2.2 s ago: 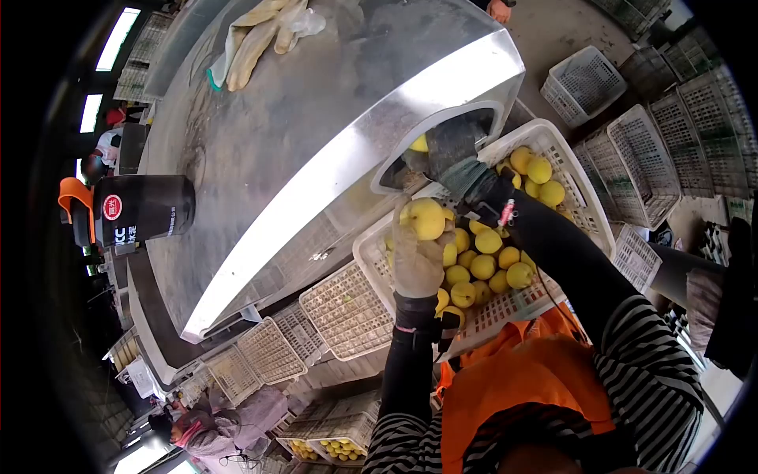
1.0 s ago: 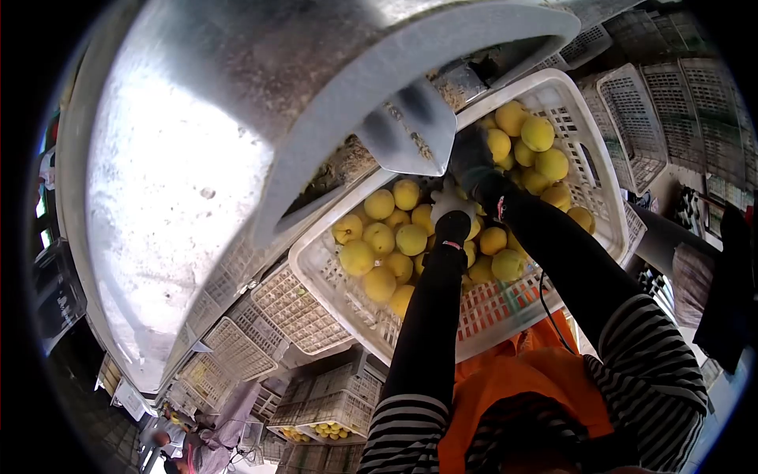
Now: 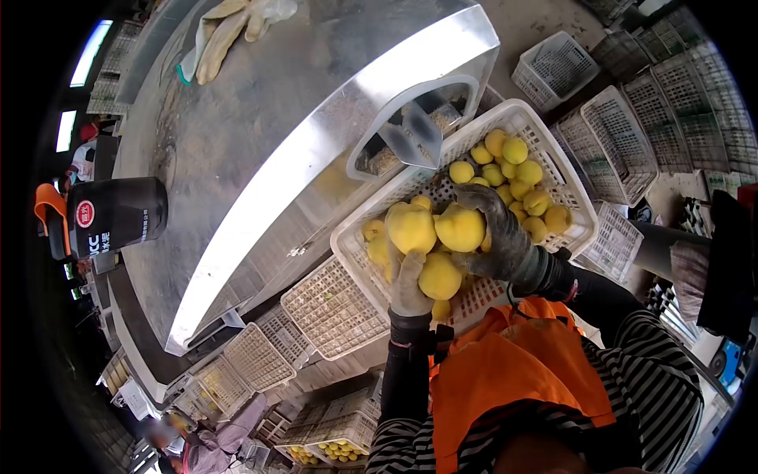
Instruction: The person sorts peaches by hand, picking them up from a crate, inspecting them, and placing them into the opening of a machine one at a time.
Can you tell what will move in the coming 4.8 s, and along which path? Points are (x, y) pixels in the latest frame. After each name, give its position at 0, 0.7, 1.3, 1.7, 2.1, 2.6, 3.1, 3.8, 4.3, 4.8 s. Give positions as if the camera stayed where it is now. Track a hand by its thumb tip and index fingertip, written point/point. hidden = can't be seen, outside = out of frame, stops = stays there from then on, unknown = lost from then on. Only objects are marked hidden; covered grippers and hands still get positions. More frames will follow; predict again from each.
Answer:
yellow peach: (411, 229) (406, 225) (397, 117) hidden hidden hidden hidden hidden hidden hidden
yellow peach: (439, 276) (421, 278) (412, 222) (432, 208) (399, 129) hidden hidden hidden hidden hidden
yellow peach: (459, 229) (398, 125) hidden hidden hidden hidden hidden hidden hidden hidden
left hand: (420, 249)/(410, 213) (401, 253)/(421, 221) (374, 204)/(398, 182) (402, 210)/(413, 183) (386, 218)/(394, 203) (472, 214)/(457, 197) (411, 204)/(426, 186) (374, 217)/(393, 191) (433, 211)/(425, 193) (439, 204)/(427, 186)
right hand: (448, 258)/(452, 196) (395, 144)/(409, 101) (397, 137)/(381, 108) (410, 244)/(432, 153) (394, 148)/(392, 118) (473, 191)/(478, 171) (456, 228)/(461, 165) (402, 215)/(430, 140) (464, 184)/(467, 155) (460, 198)/(460, 162)

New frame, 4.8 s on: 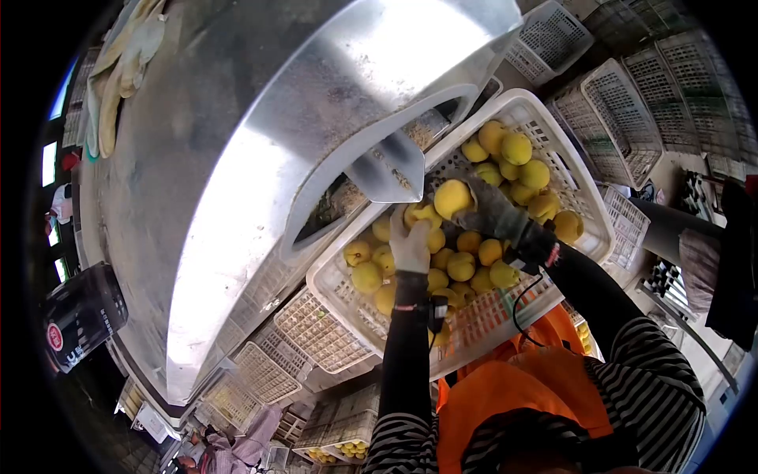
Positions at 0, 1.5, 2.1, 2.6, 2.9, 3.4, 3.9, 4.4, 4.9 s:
yellow peach: (420, 217) (366, 150) hidden hidden hidden hidden hidden hidden hidden
yellow peach: hidden hidden hidden (472, 280) (382, 183) hidden hidden hidden hidden
yellow peach: hidden hidden hidden (418, 275) (395, 274) (381, 217) hidden hidden hidden
yellow peach: hidden hidden hidden (443, 330) (420, 332) (411, 324) (412, 289) (407, 237) hidden
left hand: (429, 220)/(412, 200) (410, 285)/(352, 249) (447, 232)/(430, 216) (424, 290)/(413, 245) (388, 295)/(388, 246) (364, 281)/(380, 236) (358, 277)/(377, 240) (413, 288)/(388, 263) (417, 230)/(398, 221)
right hand: (453, 217)/(450, 171) (366, 172)/(385, 132) (470, 225)/(464, 203) (458, 308)/(466, 235) (373, 210)/(380, 148) (353, 260)/(368, 174) (420, 347)/(403, 273) (377, 250)/(398, 181) (444, 214)/(444, 198)

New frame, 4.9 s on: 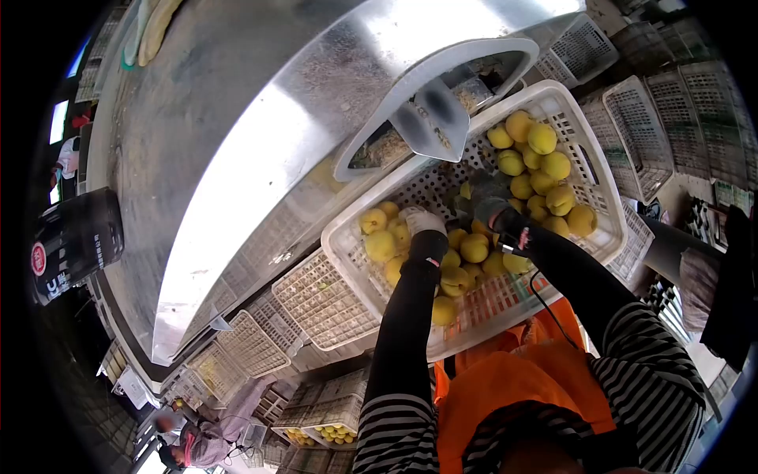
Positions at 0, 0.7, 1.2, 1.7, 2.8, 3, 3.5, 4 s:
orange-yellow peach: hidden (440, 233) (416, 261) (448, 219) hidden hidden hidden hidden
yellow peach: hidden hidden hidden hidden (489, 219) (504, 239) (413, 100) hidden
yellow peach: hidden hidden hidden hidden (456, 234) (449, 245) (407, 206) (441, 145)
left hand: (431, 210)/(414, 200) (436, 246)/(414, 199) (423, 278)/(393, 222) (411, 227)/(407, 179) (450, 225)/(451, 203) (442, 239)/(443, 205) (384, 214)/(394, 188) (412, 213)/(408, 191)
right hand: (462, 195)/(465, 179) (468, 263)/(501, 173) (452, 247)/(506, 163) (423, 247)/(467, 154) (475, 242)/(496, 179) (483, 272)/(524, 185) (395, 130)/(423, 84) (404, 169)/(445, 91)

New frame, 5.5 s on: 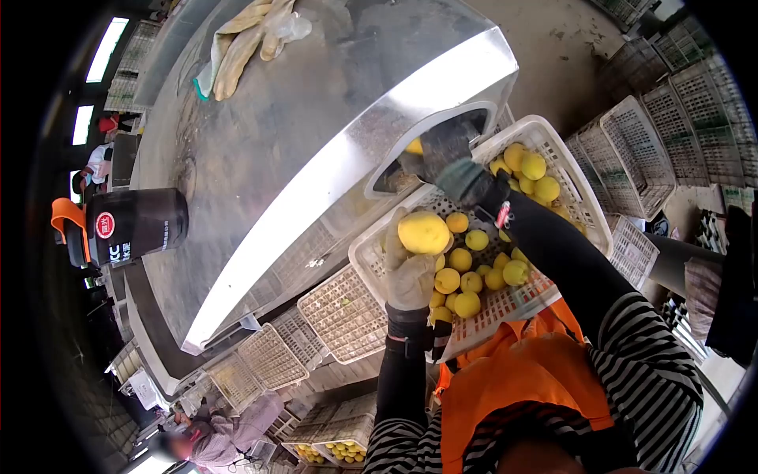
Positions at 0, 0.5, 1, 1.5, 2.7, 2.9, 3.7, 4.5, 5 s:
yellow peach: (424, 232) (444, 248) hidden hidden hidden hidden hidden hidden hidden
yellow peach: hidden hidden (440, 236) (445, 229) (438, 218) (411, 144) hidden hidden hidden
orange-yellow peach: (457, 222) (457, 222) (457, 222) (457, 222) (457, 222) (457, 222) (438, 247) (427, 239) (411, 141)
left hand: (427, 255)/(408, 211) (423, 266)/(421, 188) (438, 225)/(402, 205) (449, 236)/(431, 215) (381, 246)/(411, 205) (429, 230)/(417, 212) (424, 235)/(431, 219) (387, 239)/(405, 211) (431, 228)/(423, 213)
right hand: (405, 161)/(421, 131) (428, 282)/(434, 193) (424, 161)/(430, 132) (454, 218)/(456, 207) (417, 217)/(438, 170) (414, 158)/(422, 124) (451, 248)/(455, 183) (416, 200)/(428, 145) (393, 153)/(405, 132)

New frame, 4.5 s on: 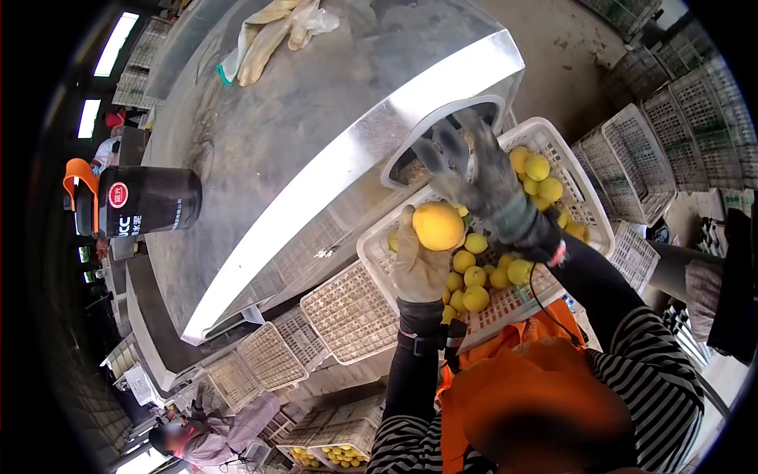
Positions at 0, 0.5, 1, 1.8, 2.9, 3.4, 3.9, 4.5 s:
orange-yellow peach: (438, 225) (423, 136) hidden hidden hidden hidden hidden hidden
yellow peach: hidden (452, 238) (455, 241) (433, 234) (426, 136) hidden hidden hidden
orange-yellow peach: (399, 240) (399, 240) (399, 240) (399, 240) (399, 240) (418, 226) (436, 237) (453, 224)
left hand: (400, 225)/(418, 200) (439, 224)/(431, 209) (461, 244)/(442, 229) (448, 250)/(404, 212) (422, 237)/(377, 241) (429, 216)/(398, 222) (415, 240)/(439, 222) (435, 220)/(451, 210)
right hand: (429, 187)/(444, 130) (406, 146)/(418, 128) (483, 216)/(490, 197) (478, 257)/(490, 204) (420, 145)/(433, 125) (469, 253)/(465, 235) (461, 273)/(475, 215) (440, 255)/(454, 181)

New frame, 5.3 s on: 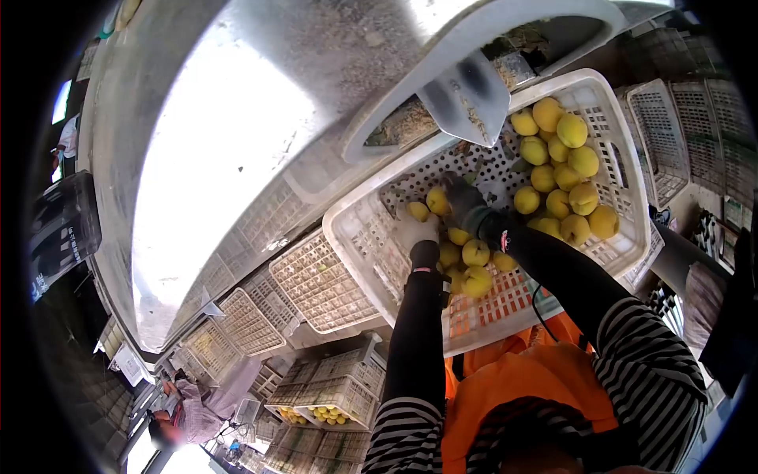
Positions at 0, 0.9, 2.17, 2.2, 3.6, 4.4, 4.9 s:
yellow peach: (417, 212) (453, 234) hidden hidden hidden hidden hidden
orange-yellow peach: hidden hidden (429, 224) (429, 224) (451, 74) hidden hidden
yellow peach: hidden hidden hidden hidden (491, 254) (494, 199) (462, 50)
yellow peach: hidden hidden hidden hidden (452, 246) (447, 209) (436, 207)
left hand: (430, 217)/(402, 199) (415, 254)/(423, 177) (439, 221)/(419, 215) (438, 219)/(418, 214) (406, 224)/(401, 180) (455, 214)/(433, 185) (396, 204)/(451, 185)
right hand: (448, 200)/(434, 178) (454, 176)/(493, 58) (454, 225)/(454, 197) (455, 222)/(454, 193) (429, 98)/(464, 39) (474, 214)/(492, 157) (464, 148)/(511, 51)

